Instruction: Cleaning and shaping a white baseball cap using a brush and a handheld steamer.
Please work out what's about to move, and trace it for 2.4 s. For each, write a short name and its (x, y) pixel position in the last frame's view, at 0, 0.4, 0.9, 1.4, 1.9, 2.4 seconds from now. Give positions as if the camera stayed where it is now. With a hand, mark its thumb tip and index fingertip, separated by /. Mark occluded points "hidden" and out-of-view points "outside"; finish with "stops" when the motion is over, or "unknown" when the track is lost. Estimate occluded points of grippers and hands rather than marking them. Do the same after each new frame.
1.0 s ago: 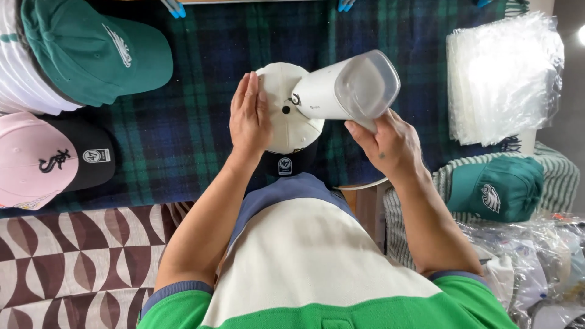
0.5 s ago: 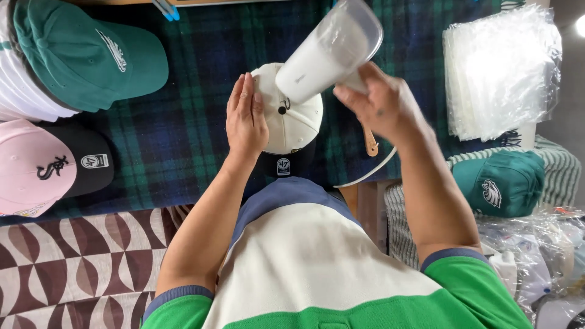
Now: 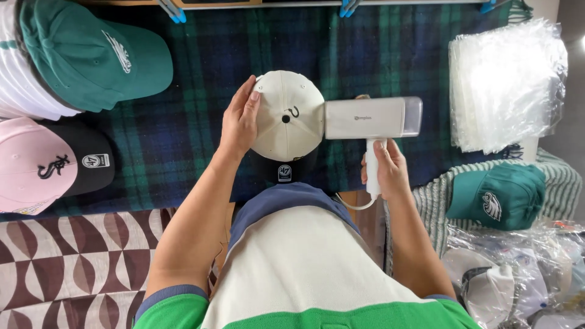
white handheld steamer: (373, 121) (356, 115) (336, 105) (355, 75) (349, 47) (369, 99)
right hand: (377, 140)/(369, 142) (354, 145)/(368, 132) (337, 137)/(355, 126) (368, 86)/(368, 100) (359, 67)/(365, 72) (379, 113)/(369, 117)

